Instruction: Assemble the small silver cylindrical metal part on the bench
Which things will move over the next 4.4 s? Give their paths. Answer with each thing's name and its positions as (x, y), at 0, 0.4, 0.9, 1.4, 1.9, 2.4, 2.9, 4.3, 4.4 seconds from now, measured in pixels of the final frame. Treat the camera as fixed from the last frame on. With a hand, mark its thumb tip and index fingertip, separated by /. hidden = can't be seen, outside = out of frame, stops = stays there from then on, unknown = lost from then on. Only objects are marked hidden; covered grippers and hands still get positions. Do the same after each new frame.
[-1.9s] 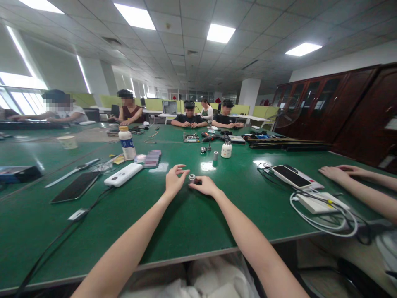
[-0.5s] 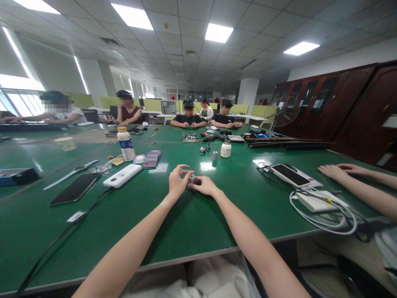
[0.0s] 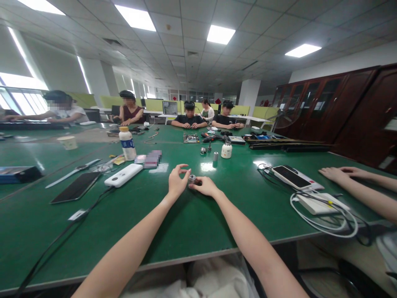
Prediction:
left hand: (190, 170)/(188, 167) (189, 175)/(190, 167) (194, 186)/(195, 182) (194, 186)/(195, 180) stops
right hand: (189, 187)/(191, 185) (195, 181)/(191, 171) (191, 176)/(191, 170) (200, 181)/(199, 176) (194, 175)/(192, 172) (197, 172)/(194, 169) (201, 173)/(198, 181) (200, 183)/(198, 181) (200, 183)/(198, 181)

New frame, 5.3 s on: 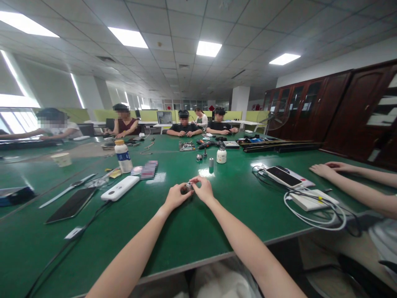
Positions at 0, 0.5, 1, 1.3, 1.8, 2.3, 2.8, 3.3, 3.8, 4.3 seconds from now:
right hand: (193, 184)/(190, 183) (193, 183)/(189, 183) (190, 184)/(189, 180) (191, 183)/(190, 180) (194, 179)/(194, 176) (195, 181)/(195, 178) (196, 184)/(194, 182) (192, 184)/(189, 182) (191, 183)/(191, 180) (198, 188)/(198, 185)

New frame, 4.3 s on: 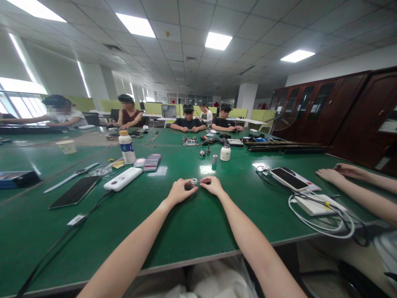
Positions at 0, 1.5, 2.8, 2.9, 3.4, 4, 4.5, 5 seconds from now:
left hand: (197, 188)/(196, 184) (197, 188)/(196, 184) (197, 188)/(197, 183) (197, 188)/(197, 182) (195, 178)/(196, 178) (187, 183)/(186, 182) (194, 178)/(194, 177) (195, 178)/(194, 179)
right hand: (201, 184)/(200, 181) (197, 175)/(197, 171) (200, 173)/(198, 171) (202, 172)/(199, 170) (203, 174)/(198, 174) stops

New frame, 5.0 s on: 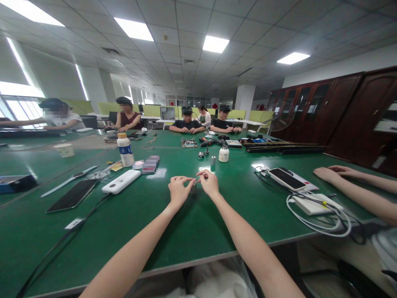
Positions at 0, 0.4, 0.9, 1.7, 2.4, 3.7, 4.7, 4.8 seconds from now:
left hand: (194, 180)/(193, 181) (190, 175)/(191, 175) (193, 181)/(191, 175) (189, 179)/(188, 175) (194, 180)/(193, 176) stops
right hand: (202, 176)/(197, 176) (202, 176)/(197, 176) (202, 176)/(197, 176) (201, 177)/(196, 177) (201, 177)/(196, 177) (199, 179)/(199, 174) (194, 180)/(191, 178) (194, 180)/(192, 178)

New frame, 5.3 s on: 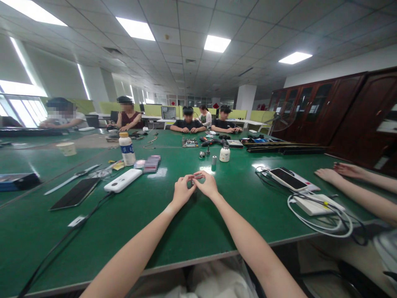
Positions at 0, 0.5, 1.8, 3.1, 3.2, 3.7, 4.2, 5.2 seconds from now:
right hand: (194, 180)/(194, 176) (197, 176)/(198, 173) (194, 180)/(193, 177) (198, 177)/(199, 174) (201, 180)/(201, 177) (203, 180)/(200, 178) (194, 179)/(193, 177) (195, 179)/(194, 178)

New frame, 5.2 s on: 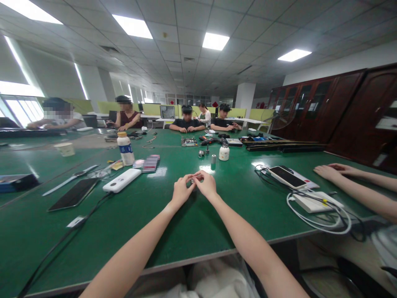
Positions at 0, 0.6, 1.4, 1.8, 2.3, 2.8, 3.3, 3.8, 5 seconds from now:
left hand: (194, 183)/(195, 177) (196, 183)/(195, 177) (197, 183)/(195, 176) (197, 183)/(195, 178) (197, 183)/(195, 178) (197, 183)/(196, 178) (195, 180)/(195, 178) (186, 176)/(186, 176) (193, 177)/(194, 177)
right hand: (194, 178)/(193, 177) (197, 175)/(196, 173) (199, 174)/(196, 172) stops

